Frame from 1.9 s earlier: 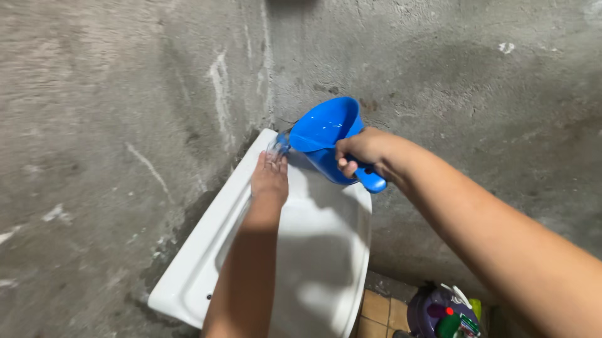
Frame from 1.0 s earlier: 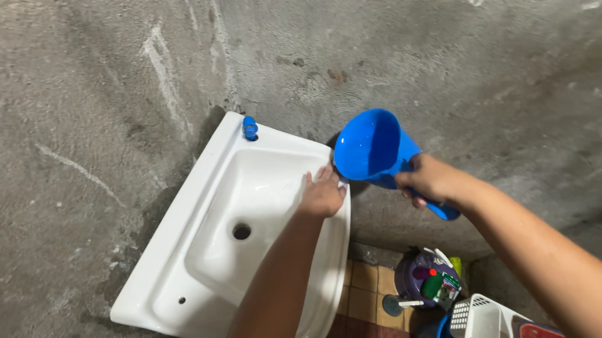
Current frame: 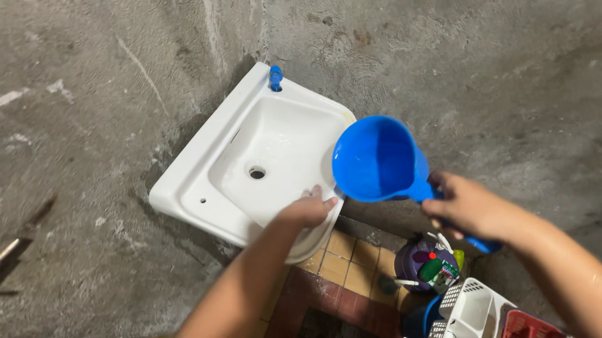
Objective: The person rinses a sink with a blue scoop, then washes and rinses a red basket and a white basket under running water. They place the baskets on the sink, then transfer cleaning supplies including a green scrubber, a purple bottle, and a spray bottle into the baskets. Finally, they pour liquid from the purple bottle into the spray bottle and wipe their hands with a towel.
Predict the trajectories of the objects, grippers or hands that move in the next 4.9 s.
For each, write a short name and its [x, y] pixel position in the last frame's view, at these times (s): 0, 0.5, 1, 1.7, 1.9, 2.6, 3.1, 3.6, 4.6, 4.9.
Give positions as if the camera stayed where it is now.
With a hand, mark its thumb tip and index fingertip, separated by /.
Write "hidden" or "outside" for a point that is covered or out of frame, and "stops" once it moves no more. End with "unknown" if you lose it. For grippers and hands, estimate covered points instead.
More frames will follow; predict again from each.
blue plastic scoop: [384, 163] [340, 179] [259, 133] [340, 72] [363, 68] [365, 136] [311, 181] [322, 194] [412, 163] [508, 260]
left hand: [332, 200]/[314, 187] [309, 237]/[292, 222] [228, 177]/[228, 160] [291, 152]/[301, 123] [304, 150]/[314, 125] [330, 187]/[328, 174] [299, 233]/[288, 234] [294, 225]/[287, 225] [338, 154]/[326, 167] [419, 212]/[425, 199]
right hand: [421, 205]/[421, 192] [378, 230]/[389, 208] [277, 177]/[295, 167] [350, 109]/[362, 118] [363, 105]/[372, 113] [388, 183]/[397, 165] [353, 236]/[360, 202] [358, 253]/[367, 225] [413, 231]/[424, 215] [500, 318]/[497, 313]

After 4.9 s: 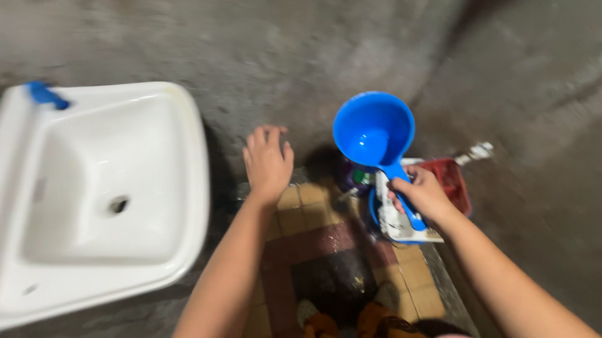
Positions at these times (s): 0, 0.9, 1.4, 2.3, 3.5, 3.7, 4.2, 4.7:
blue plastic scoop: [375, 136] [448, 250] [430, 239] [390, 211] hidden hidden hidden hidden
red basket with blue handles: [445, 185] [445, 185] [411, 173] [382, 168] [422, 202] [425, 205] [425, 199] [418, 188]
white divided basket: [403, 208] [403, 208] [384, 175] [348, 178] [383, 183] stops
left hand: [285, 146]/[283, 132] [381, 215]/[377, 204] [384, 199]/[376, 199] [342, 199]/[338, 199] [381, 197]/[375, 195] [382, 200]/[380, 197] [359, 202]/[361, 198] [341, 210]/[341, 207]
right hand: [393, 183]/[392, 181] [460, 276]/[453, 282] [435, 262]/[430, 264] [398, 234]/[398, 232] [430, 225]/[431, 219] [433, 229]/[436, 220] [436, 224]/[439, 213] [429, 209]/[430, 201]

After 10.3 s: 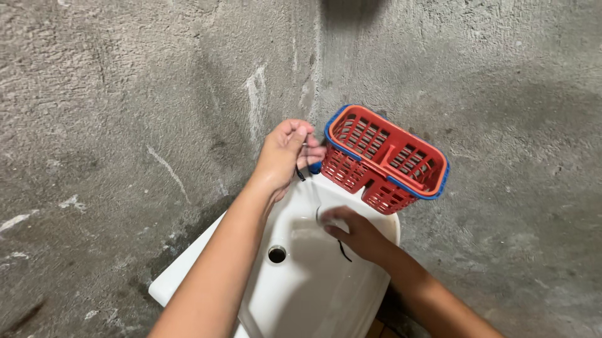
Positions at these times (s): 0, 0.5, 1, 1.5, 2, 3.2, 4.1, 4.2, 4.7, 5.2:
thin black cord: [318, 214] [310, 220] [305, 240] [303, 231] [317, 208] [297, 182] [317, 173] [321, 169] [325, 207] [322, 219]
left hand: [303, 128]/[311, 130] [327, 147]/[334, 152] [277, 144]/[282, 142] [327, 155]/[336, 154] [264, 148]/[277, 142] [298, 155]/[300, 152] [314, 161]/[314, 159] [319, 168]/[321, 166] [338, 191]/[337, 191] [340, 198]/[340, 194]
right hand: [326, 230]/[325, 216] [324, 246]/[324, 210] [345, 263]/[346, 256] [298, 244]/[299, 222] [354, 213]/[341, 219] [369, 172]/[376, 160] [416, 193]/[412, 186] [414, 192]/[410, 186] [404, 189]/[402, 182] [394, 179]/[399, 168]

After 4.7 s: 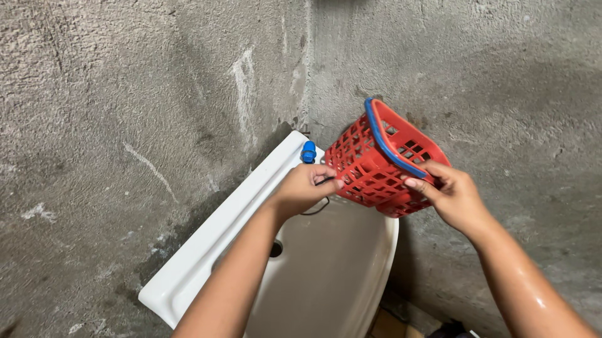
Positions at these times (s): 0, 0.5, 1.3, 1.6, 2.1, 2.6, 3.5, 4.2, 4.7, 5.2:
red basket with blue handles: [386, 160] [379, 162] [387, 173] [391, 177] [405, 185] [393, 181] [396, 167] [374, 152] [381, 158] [396, 151]
thin black cord: [325, 203] [322, 215] [309, 227] [327, 225] [335, 223] [336, 248] [322, 210] [299, 144] [313, 173] [321, 149]
left hand: [339, 185]/[338, 186] [340, 193]/[340, 187] [340, 204]/[319, 206] [342, 203]/[339, 207] [341, 197]/[341, 203] [341, 200]/[346, 210] [339, 188]/[340, 181] [295, 147]/[288, 136] [313, 140]/[313, 137] [295, 135]/[294, 135]
right hand: [410, 183]/[407, 174] [399, 172]/[405, 160] [393, 165]/[399, 159] [393, 163]/[387, 160] [352, 209]/[357, 198] [366, 212]/[362, 199] [343, 189]/[352, 185] [316, 184]/[316, 180] [310, 217]/[313, 208] [334, 197]/[340, 192]

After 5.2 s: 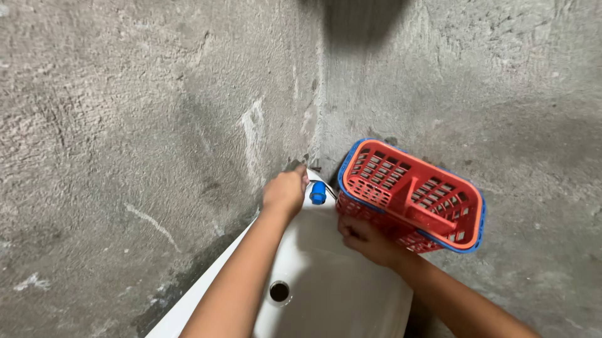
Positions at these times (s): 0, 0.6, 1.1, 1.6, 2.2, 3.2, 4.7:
red basket with blue handles: [410, 197] [396, 199] stops
thin black cord: [331, 191] [324, 229] [321, 219] [322, 226] [319, 228] [320, 216] [321, 214]
left hand: [306, 177]/[303, 176] [318, 214]/[324, 217] [330, 220]/[330, 227] [326, 220]/[326, 224] [322, 228]/[322, 234] [318, 220]/[320, 213] [321, 212]/[324, 219]
right hand: [345, 241]/[351, 236] [326, 298]/[329, 289] [336, 266]/[332, 254] [366, 207]/[378, 186] [333, 225]/[331, 231] [324, 231]/[325, 224] [334, 209]/[331, 211]

